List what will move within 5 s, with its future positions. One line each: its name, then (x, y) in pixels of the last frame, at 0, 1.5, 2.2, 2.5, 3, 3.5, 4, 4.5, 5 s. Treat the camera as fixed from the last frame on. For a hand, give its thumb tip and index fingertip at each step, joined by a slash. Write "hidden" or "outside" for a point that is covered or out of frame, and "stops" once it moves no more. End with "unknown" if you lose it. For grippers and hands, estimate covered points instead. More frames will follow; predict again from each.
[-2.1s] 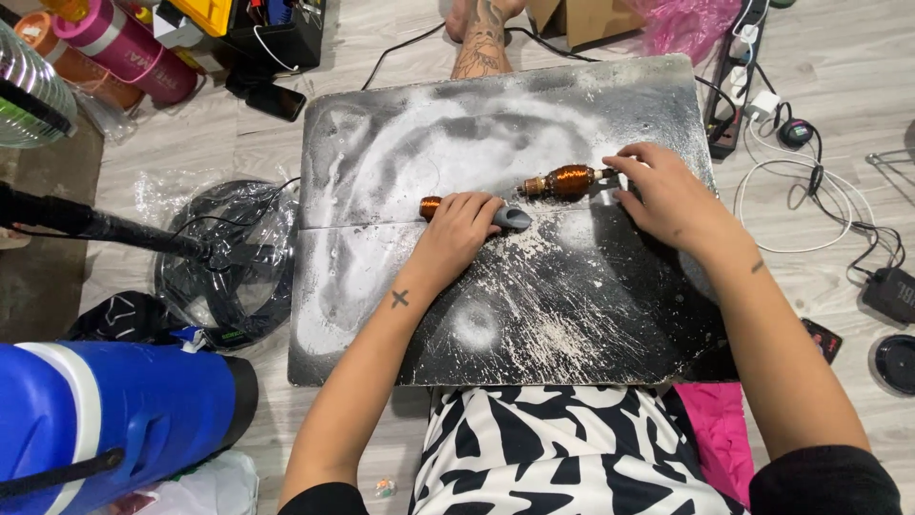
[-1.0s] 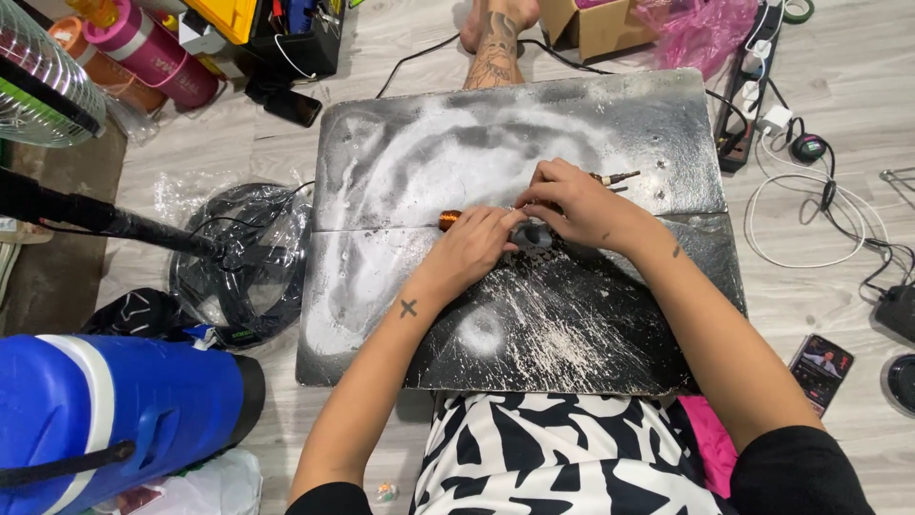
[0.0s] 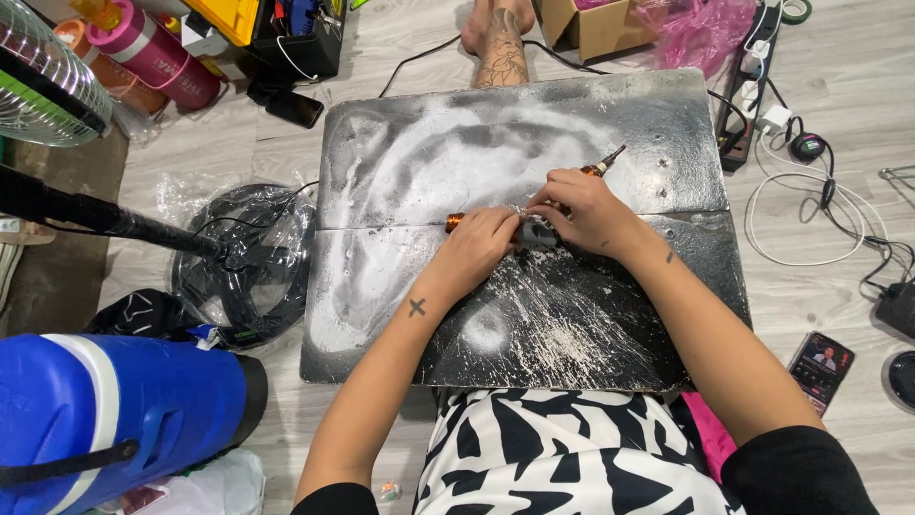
gray pipe wound with copper wire: (497, 226) (485, 176) (492, 181) (488, 182) (495, 191) (493, 187) (491, 185) (486, 185) (435, 156)
copper-wound motor armature: (583, 177) (583, 177) (583, 177) (583, 177) (580, 184) (576, 190) (579, 187) (583, 165) (590, 154)
left hand: (511, 240)/(519, 214) (506, 184)/(506, 150) (507, 183)/(519, 174) (504, 182)/(509, 182) (518, 203)/(523, 202) (518, 194)/(522, 181) (512, 201)/(518, 175) (506, 198)/(513, 175) (450, 162)/(456, 139)
right hand: (533, 204)/(538, 206) (526, 206)/(522, 205) (528, 202)/(526, 195) (529, 195)/(528, 190) (538, 189)/(537, 186) (615, 187)/(604, 172) (619, 185)/(612, 175) (621, 162)/(612, 168) (628, 153)/(619, 165)

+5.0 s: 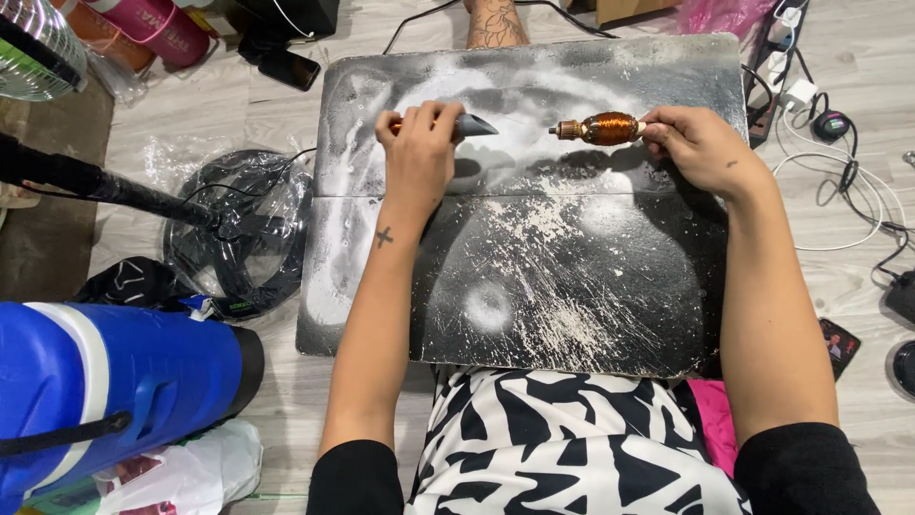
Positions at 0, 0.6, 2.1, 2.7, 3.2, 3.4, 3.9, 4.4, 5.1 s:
gray pipe wound with copper wire: (440, 126) (313, 110) (149, 159) (270, 123) (308, 125) (351, 128) (475, 144) (481, 155) (529, 177)
copper-wound motor armature: (609, 129) (629, 113) (638, 121) stops
left hand: (456, 133)/(463, 108) (339, 103)/(328, 75) (175, 133)/(132, 126) (305, 97)/(282, 89) (351, 107)/(327, 89) (395, 108)/(377, 95) (502, 139)/(502, 119) (502, 171)/(504, 132) (548, 170)/(555, 154)
right hand: (648, 129)/(637, 141) (664, 117)/(656, 131) (678, 116)/(664, 119) (670, 125)/(659, 110) (696, 101)/(684, 91) (675, 91)/(665, 79) (546, 181)/(528, 159) (529, 209)/(528, 210) (579, 133)/(566, 139)

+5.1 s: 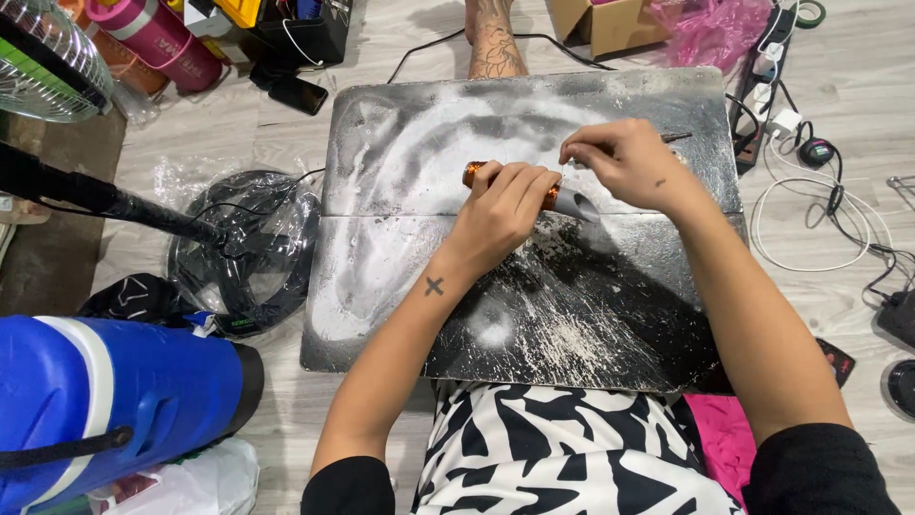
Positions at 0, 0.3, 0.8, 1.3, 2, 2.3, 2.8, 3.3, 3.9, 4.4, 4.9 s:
gray pipe wound with copper wire: (529, 192) (505, 170) (525, 189) (503, 171) (523, 185) (521, 185) (482, 162) (514, 182) (533, 192) (540, 195) (525, 179)
left hand: (547, 185)/(553, 170) (525, 164)/(530, 148) (543, 181)/(551, 168) (516, 165)/(525, 147) (536, 177)/(547, 167) (543, 183)/(553, 174) (500, 161)/(507, 140) (527, 184)/(541, 173) (550, 199)/(565, 179) (549, 199)/(560, 182) (537, 173)/(547, 159)
right hand: (575, 152)/(563, 157) (543, 225)/(533, 233) (568, 157)/(552, 164) (539, 212)/(531, 219) (566, 155)/(560, 162) (569, 159)/(558, 164) (522, 213)/(511, 215) (567, 168)/(557, 168) (585, 152)/(578, 156) (589, 151)/(578, 150) (565, 194)/(557, 191)

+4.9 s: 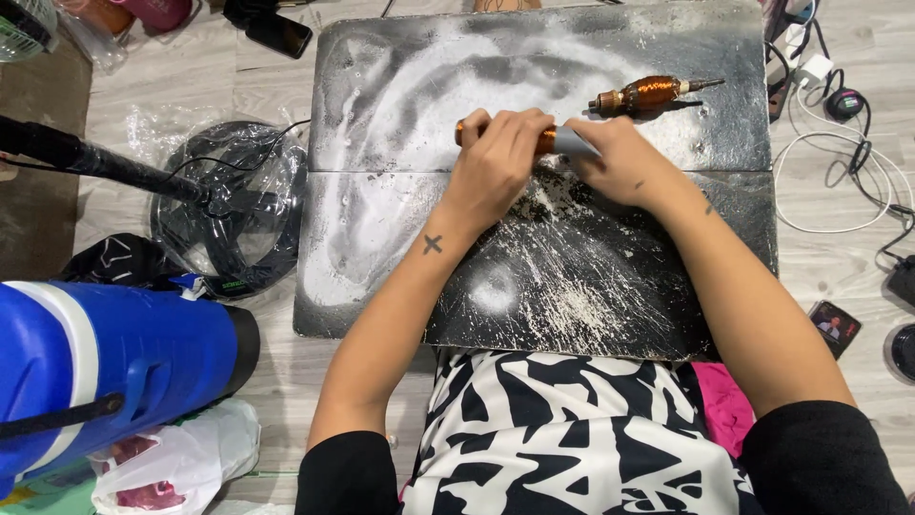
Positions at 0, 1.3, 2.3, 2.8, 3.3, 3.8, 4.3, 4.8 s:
gray pipe wound with copper wire: (526, 137) (547, 153) (524, 143) (523, 143) (542, 154) (540, 149) (511, 131) (532, 145)
left hand: (540, 130)/(552, 114) (565, 154)/(577, 134) (524, 145)/(542, 126) (525, 153)/(541, 125) (552, 160)/(571, 136) (545, 145)/(566, 119) (515, 129)/(537, 104) (539, 138)/(556, 124)
right hand: (570, 154)/(562, 151) (580, 137)/(576, 134) (569, 136)/(561, 139) (565, 139)/(559, 145) (596, 122)/(583, 117) (582, 136)/(568, 130) (548, 163)/(544, 164) (573, 140)/(574, 143)

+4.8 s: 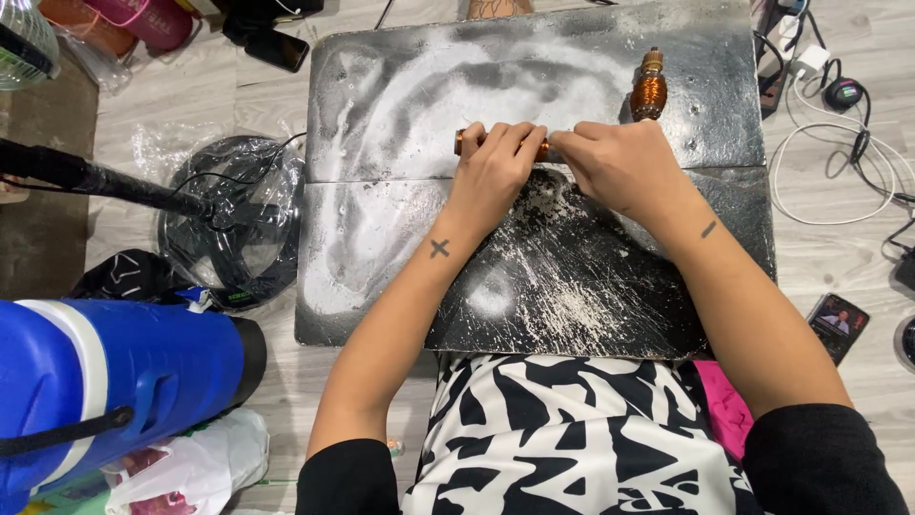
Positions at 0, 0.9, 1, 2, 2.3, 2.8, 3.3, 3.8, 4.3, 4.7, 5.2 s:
gray pipe wound with copper wire: (520, 146) (528, 151) (521, 143) (507, 141) (518, 146) (527, 148) (518, 140) (494, 123) (516, 144) (525, 148) (524, 145)
left hand: (527, 139)/(543, 125) (543, 138)/(562, 123) (535, 134)/(548, 115) (516, 132)/(529, 117) (528, 136)/(544, 123) (542, 149)/(552, 126) (529, 139)/(537, 107) (501, 139)/(503, 95) (529, 146)/(537, 117) (539, 149)/(550, 125) (541, 142)/(552, 121)
right hand: (560, 140)/(562, 143) (574, 132)/(561, 137) (571, 138)/(551, 141) (546, 147)/(546, 147) (559, 129)/(555, 132) (573, 133)/(562, 126) (564, 160)/(548, 158) (537, 170)/(533, 166) (562, 139)/(553, 134) (569, 134)/(562, 129) (568, 136)/(555, 130)

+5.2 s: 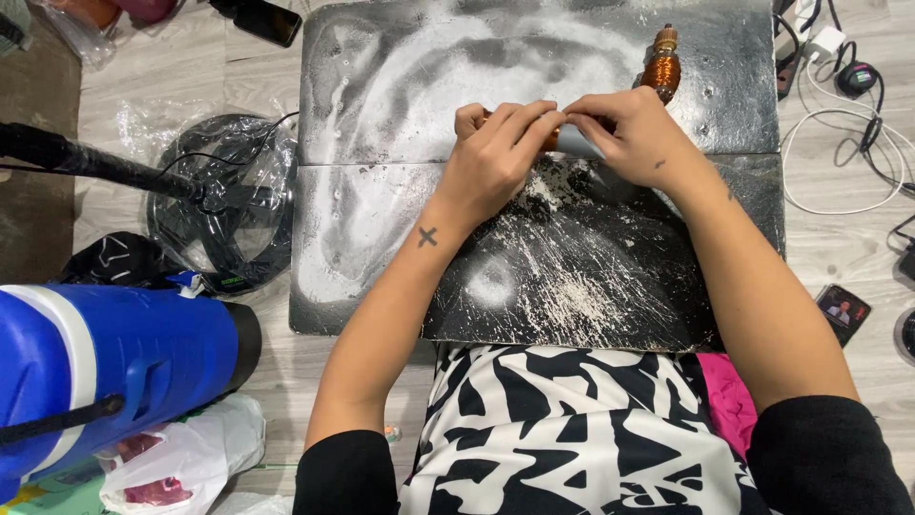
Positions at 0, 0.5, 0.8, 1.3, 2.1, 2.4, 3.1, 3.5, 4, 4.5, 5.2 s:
gray pipe wound with copper wire: (532, 133) (519, 126) (518, 125) (521, 122) (536, 80) (536, 84) (486, 94) (443, 83) (369, 77) (330, 86) (380, 112)
left hand: (550, 130)/(562, 108) (537, 123)/(548, 94) (539, 123)/(543, 95) (539, 124)/(547, 97) (547, 116)/(540, 92) (576, 101)/(551, 91) (523, 111)/(510, 89) (477, 102)/(466, 79) (403, 93)/(389, 74) (362, 95)/(352, 82) (403, 143)/(402, 121)
right hand: (578, 124)/(565, 117) (585, 109)/(559, 85) (547, 143)/(549, 98) (547, 143)/(544, 88) (560, 113)/(586, 62) (560, 106)/(584, 70) (727, 50)/(682, 31) (697, 89)/(651, 61) (688, 102)/(678, 59) (686, 102)/(680, 60) (622, 91)/(599, 69)

